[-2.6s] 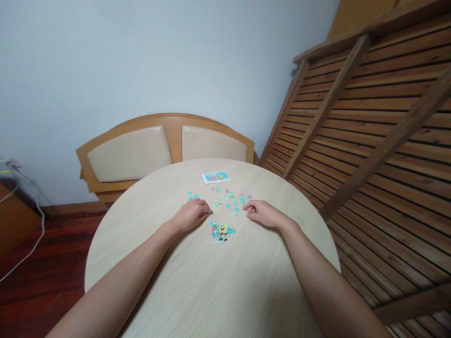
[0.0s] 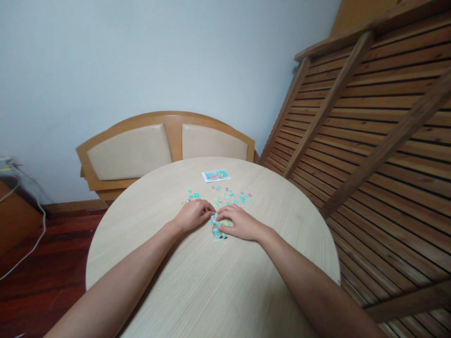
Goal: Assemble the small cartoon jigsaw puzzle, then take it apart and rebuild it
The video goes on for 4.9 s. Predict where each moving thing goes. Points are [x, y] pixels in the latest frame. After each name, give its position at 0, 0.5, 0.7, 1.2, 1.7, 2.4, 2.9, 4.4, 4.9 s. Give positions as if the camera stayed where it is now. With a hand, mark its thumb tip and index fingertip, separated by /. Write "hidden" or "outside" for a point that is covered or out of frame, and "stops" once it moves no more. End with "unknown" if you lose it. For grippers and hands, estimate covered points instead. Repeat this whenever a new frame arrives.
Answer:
left hand: [212, 213]/[214, 215] [212, 214]/[215, 216] [212, 215]/[215, 216] [213, 215]/[215, 216] [216, 222]/[220, 218] [219, 230]/[221, 222] [219, 229]/[219, 224] [214, 224]/[222, 223] [214, 224]/[221, 223]
right hand: [218, 229]/[216, 223] [218, 230]/[215, 223] [218, 229]/[215, 223] [219, 229]/[215, 219] [226, 218]/[221, 211] [229, 216]/[228, 213] [225, 215]/[223, 216] stops

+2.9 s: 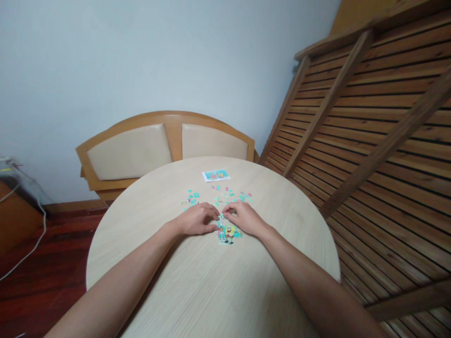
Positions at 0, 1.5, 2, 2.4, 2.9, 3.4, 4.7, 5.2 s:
left hand: [219, 229]/[219, 223] [214, 223]/[221, 222] [214, 223]/[221, 223] [215, 224]/[222, 223] [216, 224]/[222, 221] [217, 225]/[222, 220] [215, 221]/[219, 220] [215, 220]/[220, 220]
right hand: [225, 214]/[223, 215] [224, 216]/[223, 217] [225, 216]/[225, 218] [224, 216]/[224, 217] [244, 204]/[240, 200] [239, 205]/[239, 197] [252, 205]/[253, 204] [252, 206]/[250, 203]

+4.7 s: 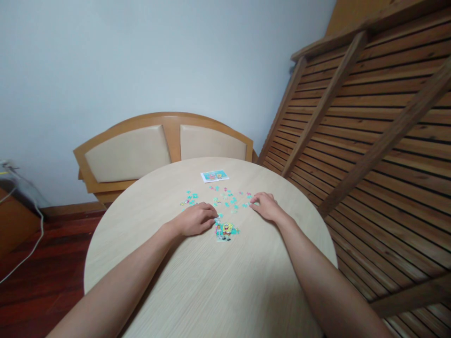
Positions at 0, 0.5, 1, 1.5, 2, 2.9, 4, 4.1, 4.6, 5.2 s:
small turquoise puzzle piece: [250, 205] [249, 205] [237, 201] [220, 208] [220, 212] [221, 207] [220, 217] stops
left hand: [213, 221]/[218, 221] [214, 220]/[219, 221] [215, 215]/[219, 214] [218, 208]/[221, 210] [220, 207]/[218, 206] [220, 211]/[221, 209] [217, 223]/[220, 221] [217, 224]/[220, 221] [217, 225]/[220, 221] [217, 229]/[223, 223]
right hand: [251, 205]/[251, 204] [250, 206]/[249, 203] [238, 202]/[237, 202] [222, 212]/[222, 210] [221, 220]/[217, 209] [221, 214]/[219, 204] [220, 225]/[219, 217] [221, 225]/[219, 217] [220, 225]/[219, 218] [224, 218]/[222, 219]

